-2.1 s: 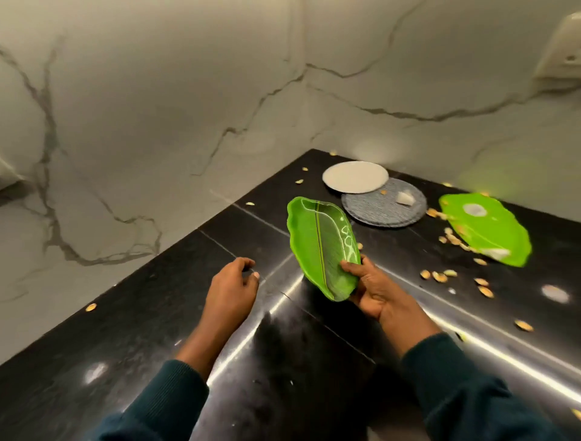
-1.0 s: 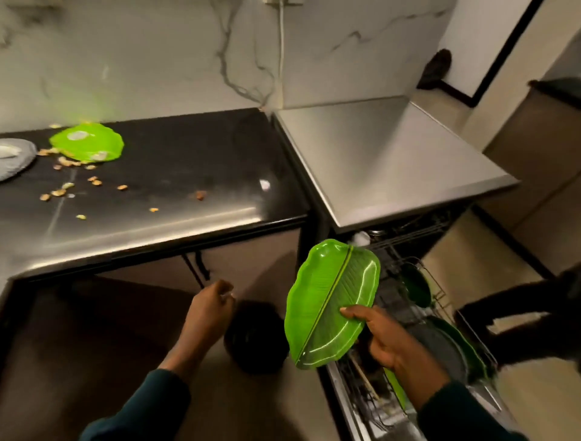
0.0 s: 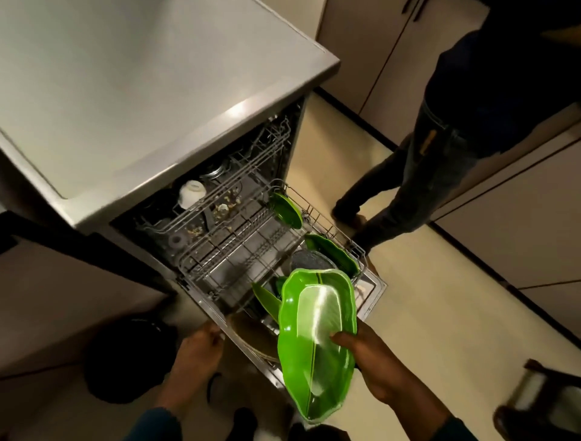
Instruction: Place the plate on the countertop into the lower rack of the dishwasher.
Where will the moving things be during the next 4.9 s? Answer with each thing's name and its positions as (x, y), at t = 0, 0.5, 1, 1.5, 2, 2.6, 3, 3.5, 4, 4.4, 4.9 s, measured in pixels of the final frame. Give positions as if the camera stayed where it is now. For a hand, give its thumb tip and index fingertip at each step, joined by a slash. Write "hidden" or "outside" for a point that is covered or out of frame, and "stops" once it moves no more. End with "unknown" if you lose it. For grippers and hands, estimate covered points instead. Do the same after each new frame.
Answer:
green leaf-shaped plate: (317, 341) (285, 266) (245, 266) (219, 273) (216, 279) stops
left hand: (216, 340)/(225, 335) (214, 314)/(209, 315) (210, 293)/(203, 292) (205, 294)/(203, 286) (200, 296)/(198, 285) (183, 302)/(183, 294) (44, 339)/(35, 313) unknown
right hand: (331, 340)/(325, 321) (298, 264)/(289, 257) (241, 258)/(237, 263) (223, 279)/(216, 279) (222, 267)/(199, 270) (245, 308)/(216, 294) (129, 312)/(70, 297) outside unknown

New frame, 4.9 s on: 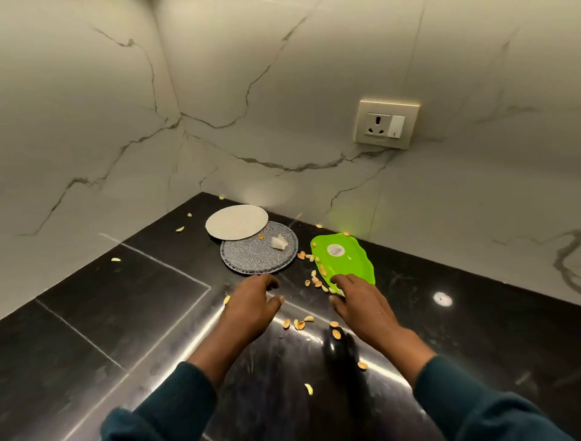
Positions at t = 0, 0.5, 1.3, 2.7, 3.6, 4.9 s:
green leaf-shaped plate: (343, 261) (341, 261) (338, 258) (420, 291) outside outside
left hand: (282, 294)/(279, 281) (278, 265)/(276, 255) (286, 255)/(287, 251) (316, 351)/(317, 340) outside outside
right hand: (330, 295)/(331, 280) (315, 273)/(340, 251) (316, 272)/(333, 244) (444, 299)/(455, 292) unknown

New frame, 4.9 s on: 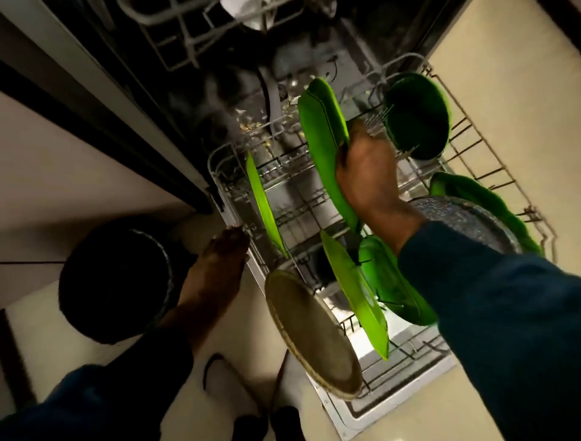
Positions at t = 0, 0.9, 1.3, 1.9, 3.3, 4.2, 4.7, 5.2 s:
green leaf-shaped plate: (327, 150) (293, 163) (326, 165) (289, 185) (286, 179) (288, 195) stops
right hand: (348, 148)/(347, 133) (310, 180)/(312, 165) (345, 134)/(321, 141) (288, 193)/(274, 189) (287, 209)/(312, 171) unknown

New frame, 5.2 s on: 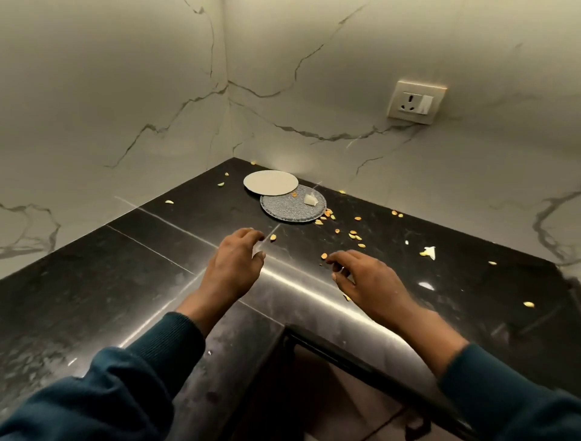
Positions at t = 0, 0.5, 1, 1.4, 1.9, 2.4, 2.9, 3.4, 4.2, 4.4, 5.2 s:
small white round plate: (271, 183) (271, 183) (271, 179) (279, 170) (296, 155) (396, 254) outside hidden outside outside outside
left hand: (263, 252)/(264, 234) (256, 204)/(254, 194) (245, 198)/(243, 191) (243, 191)/(243, 183) (254, 186)/(251, 167) (332, 262)/(327, 227) outside/(563, 433) outside outside outside outside
right hand: (333, 275)/(326, 260) (292, 202)/(288, 194) (256, 195)/(262, 182) (276, 168)/(271, 164) (311, 153)/(307, 144) (422, 250)/(422, 231) outside unknown

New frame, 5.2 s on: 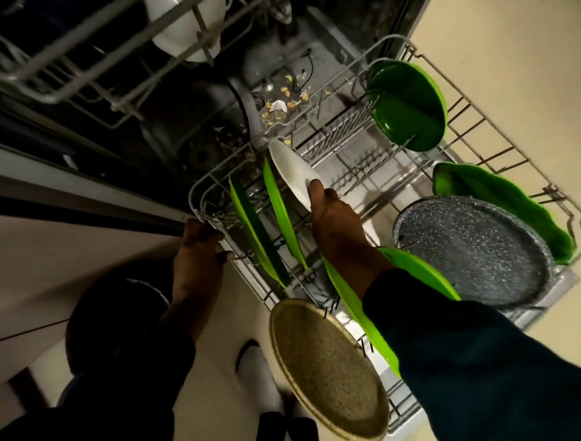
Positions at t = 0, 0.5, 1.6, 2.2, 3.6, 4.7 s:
left hand: (226, 242)/(223, 234) (227, 256)/(230, 240) unknown
right hand: (318, 210)/(311, 183) (326, 244)/(336, 205) unknown

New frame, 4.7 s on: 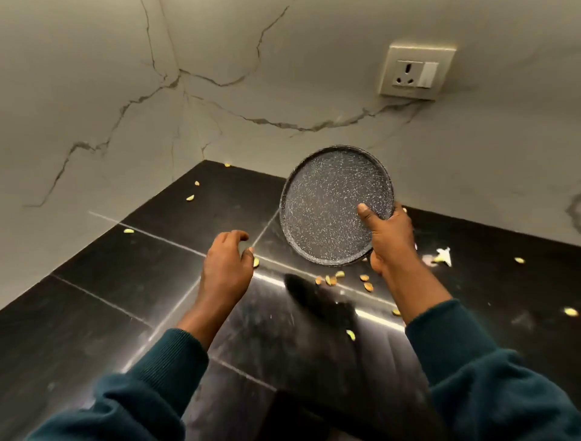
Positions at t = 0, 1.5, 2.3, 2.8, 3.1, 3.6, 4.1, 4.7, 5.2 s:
grey speckled round plate: (337, 206) hidden outside outside outside outside stops

